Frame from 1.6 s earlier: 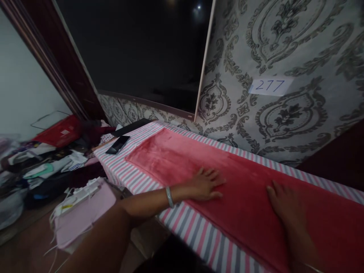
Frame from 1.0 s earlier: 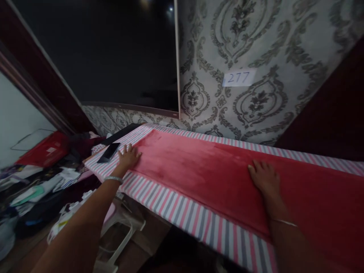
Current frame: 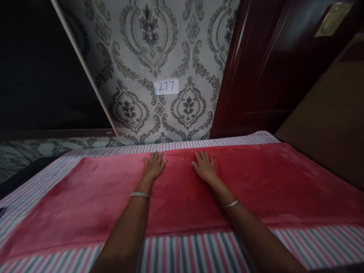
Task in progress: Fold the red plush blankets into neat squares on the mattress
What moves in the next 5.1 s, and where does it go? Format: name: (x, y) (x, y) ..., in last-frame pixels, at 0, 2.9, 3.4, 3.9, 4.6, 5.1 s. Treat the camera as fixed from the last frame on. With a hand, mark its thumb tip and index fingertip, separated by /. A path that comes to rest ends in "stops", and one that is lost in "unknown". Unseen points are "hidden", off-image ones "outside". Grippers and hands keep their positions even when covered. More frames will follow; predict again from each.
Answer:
right hand: (191, 161)/(193, 153) (264, 146)/(263, 139) (306, 164)/(301, 156) (275, 166)/(274, 157) (267, 212)/(257, 195) (273, 212)/(262, 203)

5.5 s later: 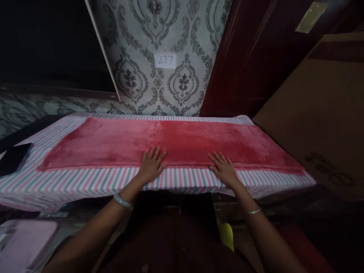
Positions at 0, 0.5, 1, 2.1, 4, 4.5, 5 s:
left hand: (164, 164)/(165, 152) (160, 165)/(164, 162) (142, 164)/(139, 153) (156, 150)/(155, 142) (154, 146)/(154, 140) stops
right hand: (210, 166)/(208, 156) (170, 149)/(168, 138) (157, 157)/(156, 146) (182, 148)/(185, 140) (251, 143)/(255, 139) (233, 140)/(234, 135) (268, 148)/(272, 147)

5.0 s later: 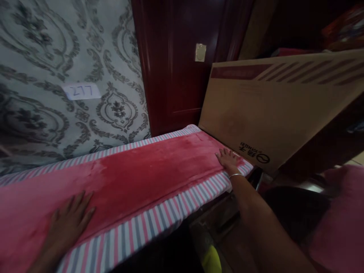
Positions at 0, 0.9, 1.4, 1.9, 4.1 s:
left hand: (90, 207)/(95, 196) (121, 195)/(120, 182) (133, 192)/(132, 179) (103, 200)/(96, 192) unknown
right hand: (217, 153)/(220, 150) (161, 174)/(161, 165) (162, 174)/(161, 166) (169, 165)/(168, 157) (175, 167)/(176, 161)

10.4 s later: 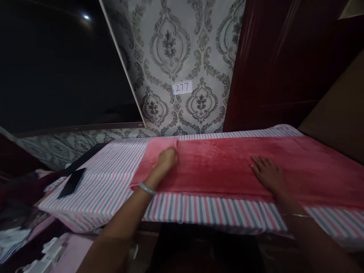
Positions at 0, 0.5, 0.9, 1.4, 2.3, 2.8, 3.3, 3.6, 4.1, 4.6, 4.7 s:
red plush blanket: (219, 165) (220, 168) (220, 167) (221, 167) (224, 168) (226, 168) (228, 167) stops
left hand: (174, 157)/(174, 156) (184, 151)/(181, 148) (180, 151)/(178, 146) (182, 145)/(183, 144) (188, 140)/(188, 140) (188, 150)/(187, 144) (188, 160)/(184, 160) (183, 168)/(185, 165) (185, 170)/(185, 165) (176, 166)/(182, 162) (177, 167)/(184, 166)

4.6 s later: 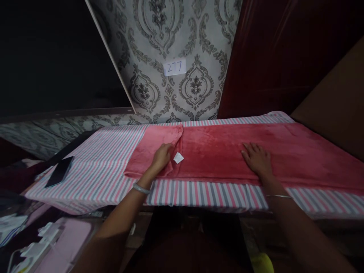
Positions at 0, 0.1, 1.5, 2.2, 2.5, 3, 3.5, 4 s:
left hand: (167, 154)/(174, 150) (168, 154)/(175, 154) (163, 151)/(171, 140) (178, 160)/(180, 150) (174, 157)/(177, 149) (131, 172)/(133, 158) (134, 174)/(134, 162) (130, 178)/(131, 162)
right hand: (243, 150)/(243, 144) (243, 150)/(243, 145) (173, 163)/(167, 158) (188, 167)/(181, 162) (188, 170)/(182, 164) (171, 181)/(165, 164) (181, 174)/(168, 168) (184, 176)/(172, 172)

